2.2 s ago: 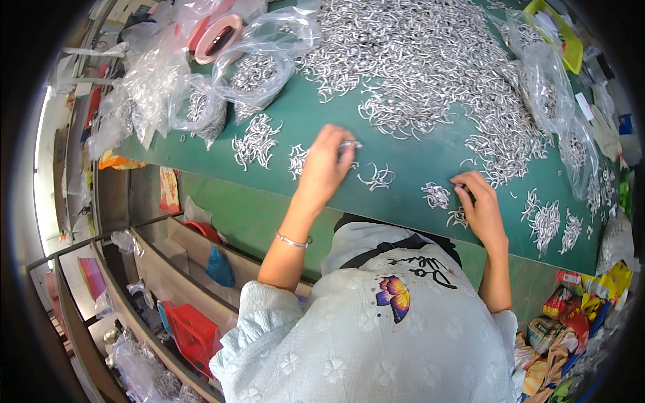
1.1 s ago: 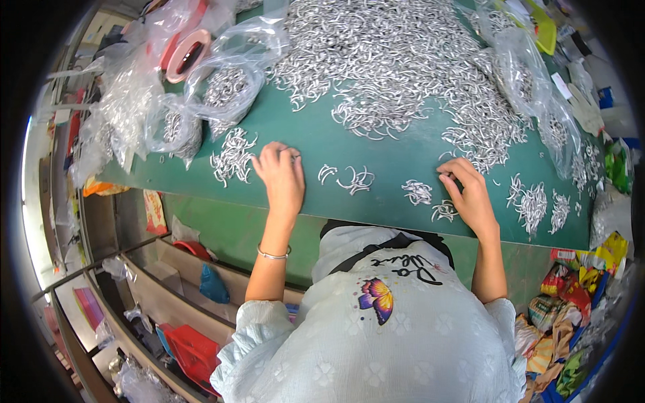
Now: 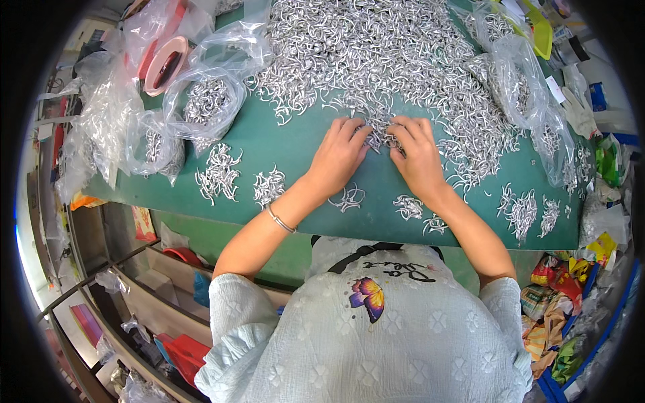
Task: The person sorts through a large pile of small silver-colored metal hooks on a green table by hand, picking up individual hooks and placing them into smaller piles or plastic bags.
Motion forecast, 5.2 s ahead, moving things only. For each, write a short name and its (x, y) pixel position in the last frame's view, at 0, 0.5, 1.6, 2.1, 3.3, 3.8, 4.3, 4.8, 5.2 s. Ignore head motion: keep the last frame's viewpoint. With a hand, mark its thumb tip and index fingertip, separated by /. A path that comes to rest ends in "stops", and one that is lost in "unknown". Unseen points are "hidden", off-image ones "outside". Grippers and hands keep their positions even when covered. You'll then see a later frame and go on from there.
clump of silver hooks: (379, 134) (376, 108) (412, 125) hidden hidden hidden hidden hidden hidden
handful of small silver metal pieces: hidden hidden hidden hidden (372, 172) (354, 177) (340, 167) (334, 170) (332, 166)
left hand: (364, 147)/(371, 126) (353, 101)/(356, 88) (347, 128)/(351, 117) (352, 135)/(353, 124) (375, 159)/(388, 152) (361, 164)/(372, 158) (343, 157)/(353, 148) (339, 156)/(348, 147) (346, 159)/(357, 154)
right hand: (394, 145)/(388, 126) (401, 95)/(392, 87) (411, 132)/(412, 120) (377, 74)/(382, 67) (427, 149)/(429, 136) (376, 161)/(373, 138) (392, 111)/(389, 90) (414, 118)/(407, 109) (424, 109)/(425, 86)

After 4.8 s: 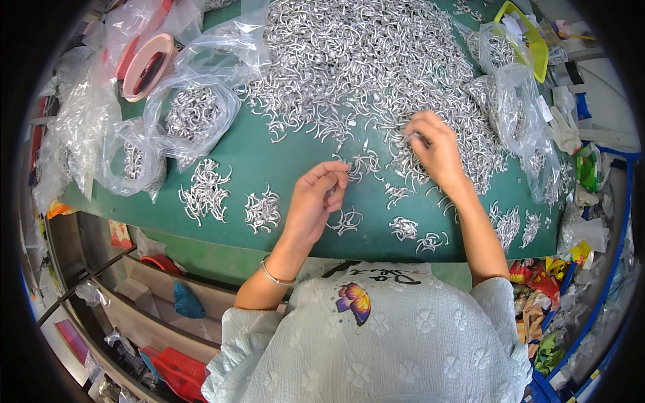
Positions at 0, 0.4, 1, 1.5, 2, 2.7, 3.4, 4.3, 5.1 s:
handful of small silver metal pieces: (331, 191) (327, 186) (343, 179) (343, 176) (342, 179) (346, 190) (378, 190) (399, 202) (401, 188)
left hand: (335, 176)/(346, 167) (342, 179)/(353, 174) (348, 185)/(349, 168) (348, 180)/(351, 164) (352, 181)/(355, 166) (364, 185)/(371, 172) (384, 187)/(392, 171) (407, 188)/(416, 179) (415, 188)/(420, 179)
right hand: (411, 138)/(405, 129) (424, 131)/(426, 107) (367, 145)/(369, 111) (374, 173)/(380, 140) (377, 161)/(385, 133) (391, 121)/(392, 116) (446, 159)/(453, 144) (461, 160)/(459, 147) (427, 189)/(430, 172)

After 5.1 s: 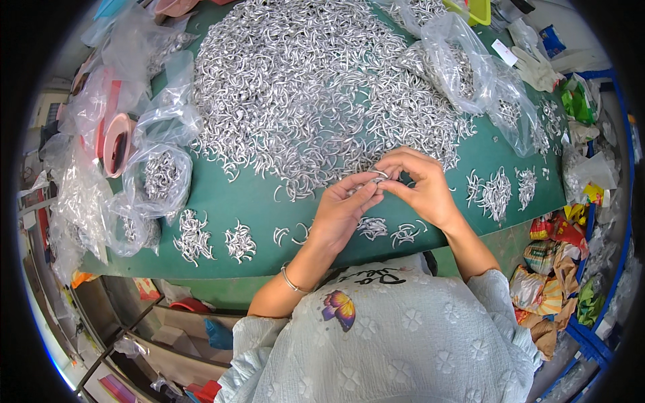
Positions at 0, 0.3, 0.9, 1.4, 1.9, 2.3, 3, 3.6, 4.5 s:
handful of small silver metal pieces: (356, 189) (351, 187) (345, 192) (345, 204) (345, 199) (355, 208) (363, 210) (374, 210) (368, 212)
left hand: (369, 185)/(375, 173) (370, 184)/(372, 172) (340, 173)/(358, 172) (345, 186)/(358, 178) (348, 194)/(354, 175) (356, 192)/(365, 179) (365, 196)/(375, 183) (378, 196)/(387, 184) (371, 191)/(384, 187)
right hand: (382, 182)/(378, 165) (382, 181)/(375, 165) (416, 152)/(415, 133) (367, 180)/(361, 154) (421, 169)/(441, 136) (395, 167)/(404, 139) (410, 156)/(408, 147) (408, 165)/(409, 154) (439, 116)/(440, 109)

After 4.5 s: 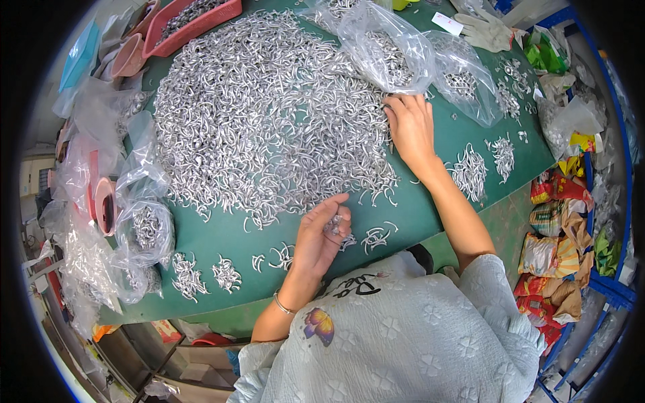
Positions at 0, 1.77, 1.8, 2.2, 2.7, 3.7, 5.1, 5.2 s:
handful of small silver metal pieces: (334, 225) (339, 226) (338, 227) (338, 226) (318, 223) (297, 256) (269, 268) (251, 269)
left hand: (331, 203)/(345, 196) (341, 209)/(350, 195) (341, 209)/(349, 194) (339, 209)/(349, 195) (314, 208)/(326, 195) (292, 244)/(296, 226) (251, 259)/(262, 237) (232, 264)/(238, 240)
right hand: (388, 110)/(386, 103) (377, 119)/(378, 109) (377, 116)/(379, 108) (376, 112)/(380, 109) (354, 176)/(345, 141) (300, 176)/(294, 165) (332, 195)/(332, 191) (332, 195)/(333, 193)

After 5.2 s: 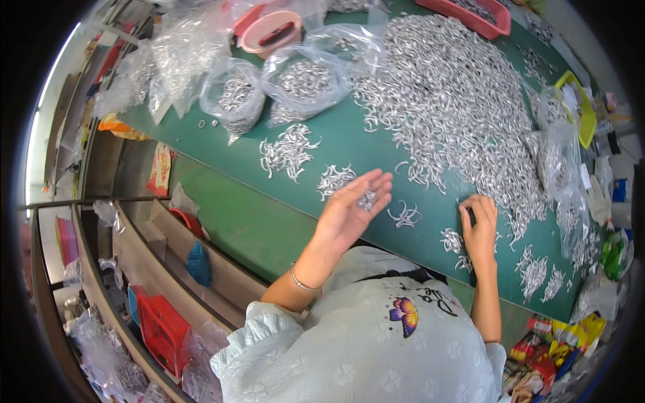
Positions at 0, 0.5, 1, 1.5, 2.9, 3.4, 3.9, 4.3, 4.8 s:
handful of small silver metal pieces: (367, 199) (336, 157) (335, 55) (346, 50) hidden hidden hidden hidden hidden
small pile of thin curved hooks: (405, 215) (405, 215) (405, 215) (405, 215) (405, 215) (407, 213) (391, 207) stops
left hand: (363, 179)/(376, 169) (324, 142)/(339, 134) (325, 36)/(332, 40) (357, 63)/(358, 55) (385, 217)/(389, 193) (408, 229)/(419, 217) (434, 223)/(444, 212) (449, 217)/(459, 208) (457, 223)/(470, 216)
right hand: (462, 208)/(465, 207) (468, 211)/(470, 209) (475, 212)/(477, 211) (476, 213)/(477, 212) (435, 209)/(441, 207) (451, 218)/(456, 211) (472, 216)/(477, 216) (475, 231)/(478, 229) (488, 237)/(493, 231)

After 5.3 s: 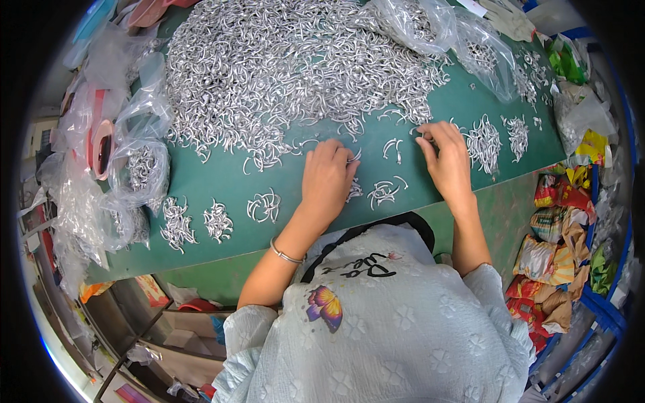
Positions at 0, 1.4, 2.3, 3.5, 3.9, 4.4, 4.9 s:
few silver hooks: (354, 158) (365, 163) (371, 164) (357, 164) stops
left hand: (355, 165)/(351, 156) (359, 170)/(359, 163) (365, 175)/(366, 165) (351, 170)/(350, 164) (352, 171)/(352, 163) stops
right hand: (416, 143)/(418, 134) (380, 135)/(381, 131) (379, 129)/(381, 117) (377, 124)/(383, 119) (368, 137)/(374, 135) (348, 124)/(347, 111) (368, 98)/(365, 85)

